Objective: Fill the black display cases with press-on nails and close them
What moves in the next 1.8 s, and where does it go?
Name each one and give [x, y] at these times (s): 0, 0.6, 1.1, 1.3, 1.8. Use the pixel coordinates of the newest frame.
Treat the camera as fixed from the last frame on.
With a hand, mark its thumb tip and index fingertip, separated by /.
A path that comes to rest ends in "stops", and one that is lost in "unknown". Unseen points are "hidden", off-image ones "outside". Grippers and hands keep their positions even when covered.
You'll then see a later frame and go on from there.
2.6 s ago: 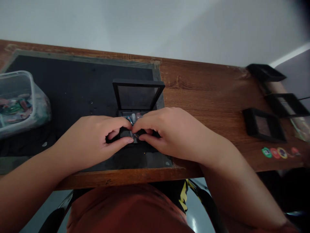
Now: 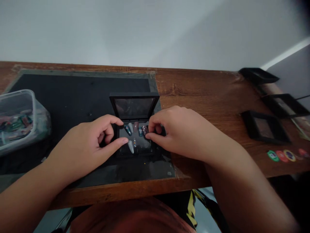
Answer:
left hand: [124, 138]/[120, 129] [128, 134]/[130, 123] [130, 135]/[129, 126] [128, 135]/[126, 125] [127, 135]/[122, 129]
right hand: [152, 133]/[154, 136] [147, 132]/[152, 133] [141, 138]/[141, 136] [139, 137]/[138, 137] [141, 137]/[140, 139]

